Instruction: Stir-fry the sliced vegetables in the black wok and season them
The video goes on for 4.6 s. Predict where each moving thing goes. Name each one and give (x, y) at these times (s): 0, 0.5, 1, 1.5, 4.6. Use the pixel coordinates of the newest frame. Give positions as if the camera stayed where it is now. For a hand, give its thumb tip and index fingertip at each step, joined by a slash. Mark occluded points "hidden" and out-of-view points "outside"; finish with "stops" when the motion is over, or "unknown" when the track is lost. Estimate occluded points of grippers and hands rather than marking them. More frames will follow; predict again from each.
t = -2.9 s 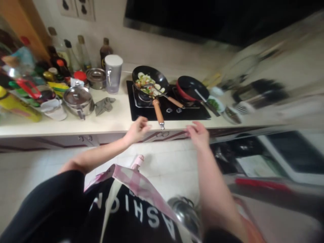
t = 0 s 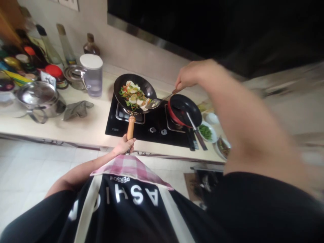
black wok with wooden handle: (135, 93) (135, 93) (135, 94) (135, 93) (135, 86)
metal spatula with wooden handle: (165, 99) (161, 89) (155, 90) (152, 102) (170, 86)
right hand: (168, 90)/(177, 84) (176, 90)/(174, 89) (168, 92)/(167, 89) (163, 98)/(165, 97) (183, 82)/(180, 85)

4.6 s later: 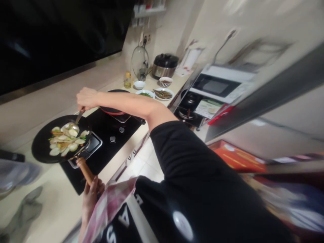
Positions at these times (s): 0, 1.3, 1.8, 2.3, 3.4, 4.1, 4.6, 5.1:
black wok with wooden handle: (62, 138) (61, 149) stops
metal spatula with wooden handle: (77, 119) hidden (71, 149) (88, 132) (74, 131) (80, 137) (73, 146) (65, 152)

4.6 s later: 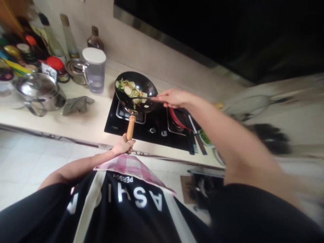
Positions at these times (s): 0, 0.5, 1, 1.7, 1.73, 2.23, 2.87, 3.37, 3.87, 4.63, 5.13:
metal spatula with wooden handle: (146, 99) (137, 97) (150, 93) (165, 88) (164, 88) (167, 99) (162, 102) (156, 96) (161, 97) (157, 84) (152, 85)
right hand: (155, 100)/(155, 101) (144, 98)/(145, 102) unknown

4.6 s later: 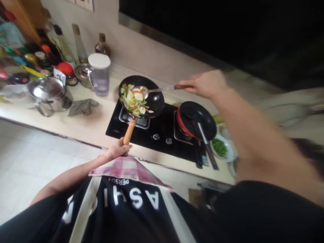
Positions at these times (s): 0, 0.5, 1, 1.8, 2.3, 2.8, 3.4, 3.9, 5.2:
metal spatula with wooden handle: (161, 89) (155, 90) (162, 107) (156, 100) (143, 100) (170, 108) (169, 92) (169, 102) (150, 106)
right hand: (180, 90)/(178, 85) (174, 91)/(171, 89) (175, 85)/(179, 89) (164, 102)/(166, 107) (153, 103)/(151, 107) (185, 104)/(187, 103) (184, 95)/(184, 94) (191, 100)/(185, 95) (166, 105)/(164, 106)

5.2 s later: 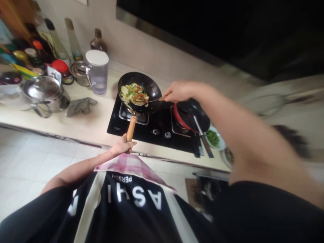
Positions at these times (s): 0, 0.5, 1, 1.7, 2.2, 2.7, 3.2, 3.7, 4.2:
metal spatula with wooden handle: (151, 101) (150, 103) (163, 99) (167, 89) (166, 91) (158, 95) (149, 100) (155, 96) (160, 92)
right hand: (167, 100)/(164, 101) (163, 101)/(164, 101) (182, 100)/(179, 99) (187, 90)/(186, 89) (182, 93)/(182, 89) unknown

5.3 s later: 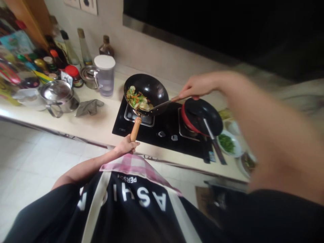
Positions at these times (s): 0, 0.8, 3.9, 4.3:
metal spatula with wooden handle: hidden (153, 98) (140, 109) (140, 109)
small white plastic seasoning tub: (28, 97) (28, 97) (92, 121) (103, 118)
left hand: (142, 142)/(134, 139) (141, 142)/(134, 139) (101, 130)/(85, 113) (111, 125)/(97, 111)

